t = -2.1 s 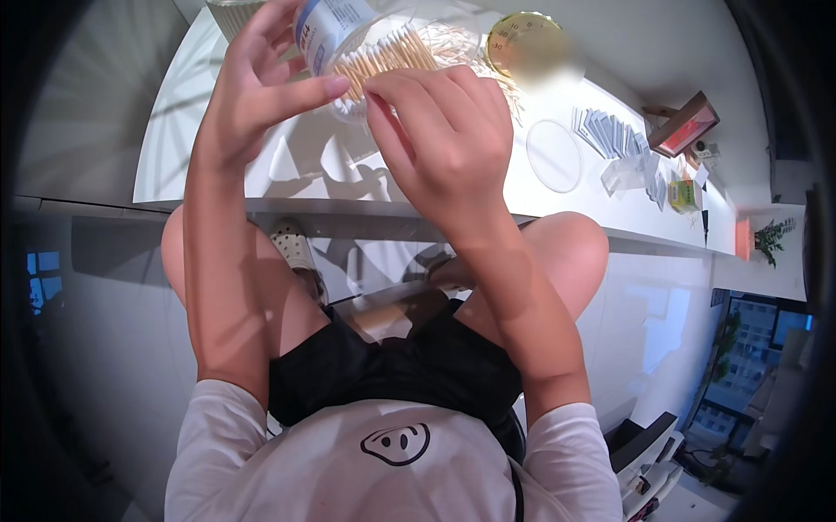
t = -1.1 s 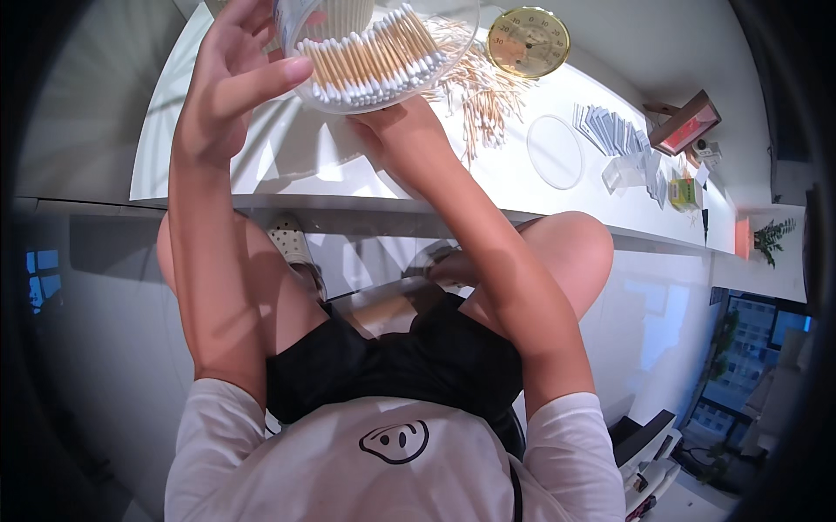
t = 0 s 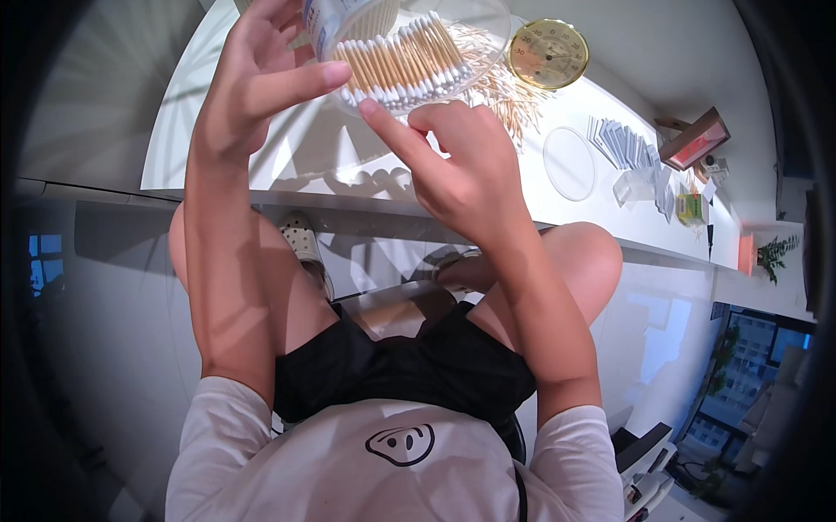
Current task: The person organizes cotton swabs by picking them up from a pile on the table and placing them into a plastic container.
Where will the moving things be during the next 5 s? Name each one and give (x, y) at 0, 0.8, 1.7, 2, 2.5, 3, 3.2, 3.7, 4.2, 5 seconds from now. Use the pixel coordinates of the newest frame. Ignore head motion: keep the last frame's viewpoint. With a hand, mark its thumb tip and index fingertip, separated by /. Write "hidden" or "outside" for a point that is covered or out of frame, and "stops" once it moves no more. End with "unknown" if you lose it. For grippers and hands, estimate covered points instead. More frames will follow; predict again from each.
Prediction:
clear plastic cotton swab container: (398, 47) (403, 48) (403, 47) (402, 47) (401, 50) (401, 50) (406, 50) (421, 58) (411, 54) (410, 55)
wooden cotton swab: hidden hidden (482, 101) (444, 117) (473, 95) (485, 100) (413, 87) (383, 76) hidden hidden
right hand: (420, 146)/(359, 109) (435, 150)/(375, 103) (501, 100)/(524, 85) (486, 120)/(489, 113) (513, 101)/(512, 91) (525, 110)/(528, 95) (462, 117)/(464, 101) (400, 103)/(398, 83) (427, 140)/(429, 141) (408, 140)/(378, 101)

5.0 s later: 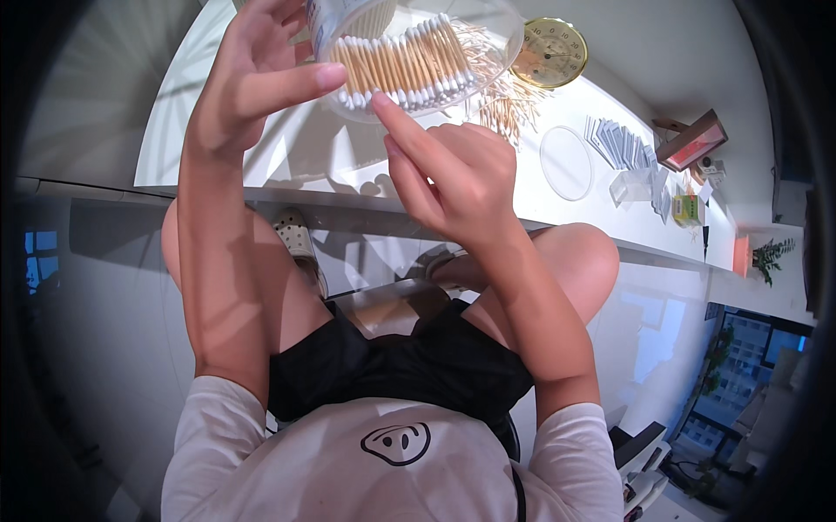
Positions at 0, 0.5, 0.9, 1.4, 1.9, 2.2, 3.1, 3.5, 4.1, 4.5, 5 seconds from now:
right hand: (404, 137)/(374, 97) (406, 135)/(376, 94) (409, 137)/(379, 97) (396, 138)/(362, 94) (400, 131)/(399, 110) (403, 121)/(391, 101) (472, 151)/(440, 97) (397, 157)/(359, 111) (394, 139)/(355, 104) (431, 178)/(404, 111) (495, 143)/(449, 86)

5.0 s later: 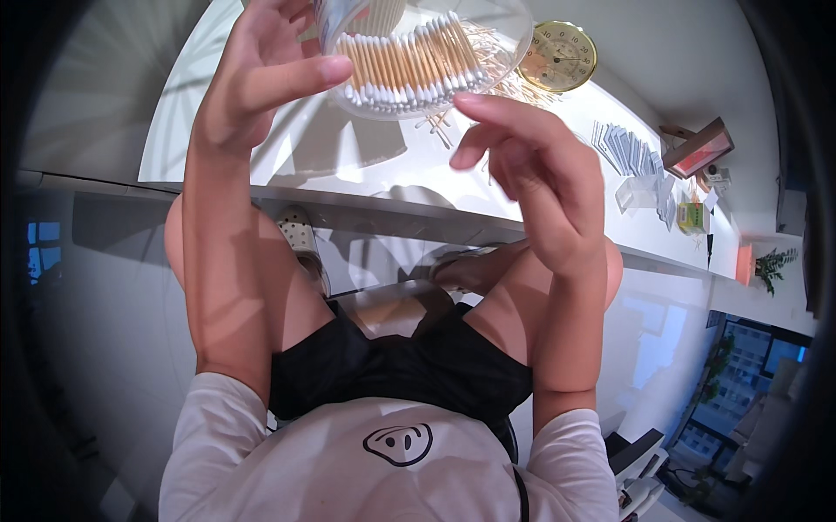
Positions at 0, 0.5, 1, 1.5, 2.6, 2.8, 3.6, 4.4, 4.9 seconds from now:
clear plastic cotton swab container: (419, 47) (421, 49) (432, 54) (437, 60) (420, 55) (368, 25) (396, 30) (417, 45) (412, 43)
wooden cotton swab: hidden (529, 174) (455, 69) (407, 85) hidden hidden hidden hidden hidden
left hand: (333, 74)/outside (329, 72)/outside (330, 84)/outside (341, 121)/outside (326, 85)/outside (260, 51)/outside (308, 60)/outside (340, 74)/outside (330, 72)/outside
right hand: (506, 146)/(462, 88) (500, 190)/(475, 189) (472, 112)/(497, 93) (409, 115)/(418, 105) (459, 149)/(462, 143) (443, 132)/(449, 128) (515, 108)/(518, 83) (467, 82)/(469, 71) (434, 113)/(448, 120)

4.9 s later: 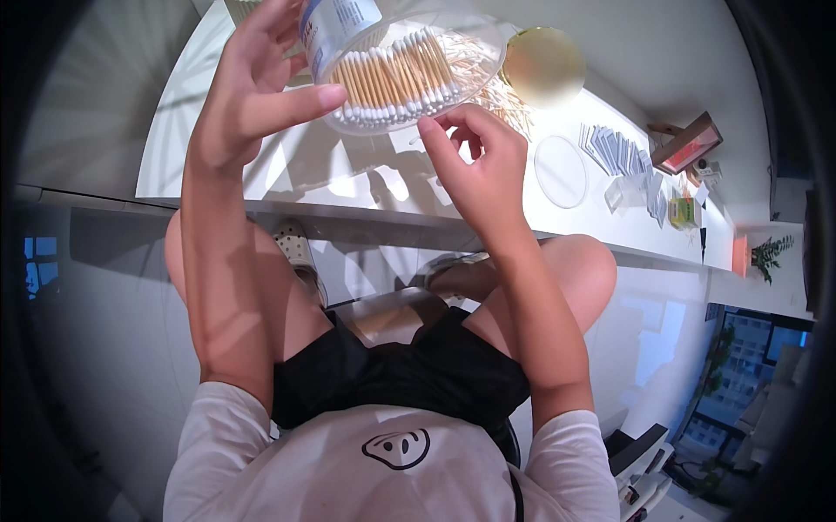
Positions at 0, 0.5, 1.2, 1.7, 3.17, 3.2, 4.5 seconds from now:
left hand: (319, 92)/outside (321, 102)/outside (324, 99)/outside (312, 101)/outside (333, 114)/outside (332, 124)/outside (333, 103)/outside
right hand: (421, 126)/(435, 132) (407, 118)/(432, 132) (406, 124)/(431, 132) (430, 134)/(422, 121) (451, 117)/(455, 101) (445, 114)/(448, 98) (446, 130)/(438, 110)

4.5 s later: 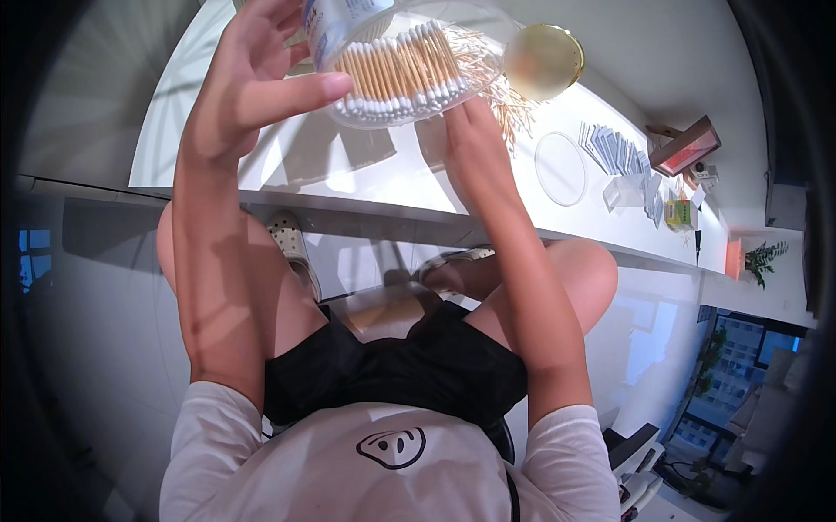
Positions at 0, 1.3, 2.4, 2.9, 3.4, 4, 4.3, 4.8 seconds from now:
wooden cotton swab: hidden hidden hidden hidden hidden (523, 114) (432, 80) (390, 76)
left hand: (338, 90)/outside (334, 102)/outside (327, 114)/outside (330, 91)/outside (333, 87)/outside (325, 103)/outside (343, 94)/outside (332, 125)/outside
right hand: (447, 124)/(439, 104) (481, 142)/(493, 131) (451, 126)/(451, 108) (437, 139)/(437, 137) (438, 134)/(443, 134) (538, 141)/(573, 146) (453, 141)/(450, 121) (413, 119)/(409, 108)

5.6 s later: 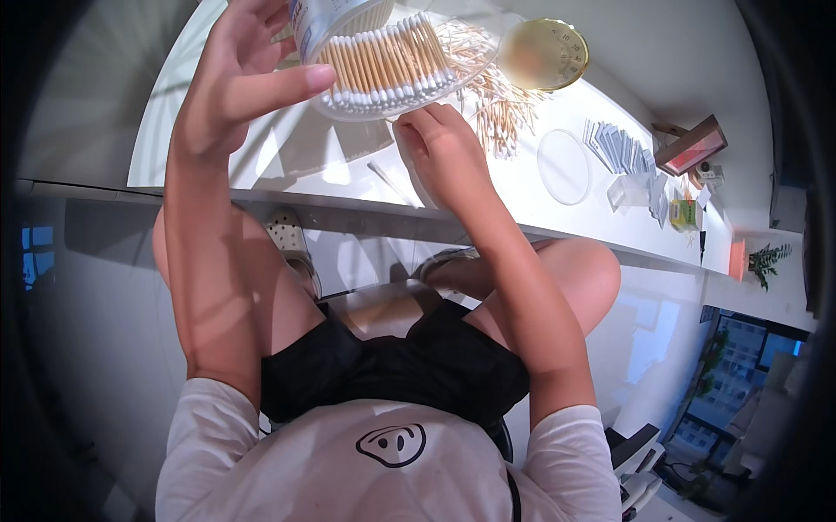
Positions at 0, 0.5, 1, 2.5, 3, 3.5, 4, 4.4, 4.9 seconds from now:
wooden cotton swab: (391, 120) (516, 77) (402, 70) hidden hidden hidden hidden hidden hidden
wooden cotton swab: hidden hidden hidden hidden hidden hidden (562, 120) (574, 144) (482, 74)
left hand: (320, 82)/outside (310, 93)/outside (347, 100)/outside unknown
right hand: (407, 133)/(405, 124) (535, 104)/(541, 91) (416, 124)/(416, 99) (460, 104)/(450, 93) (444, 146)/(410, 115) (440, 142)/(383, 103) (537, 106)/(542, 54) (567, 139)/(534, 106) (507, 88)/(523, 84)

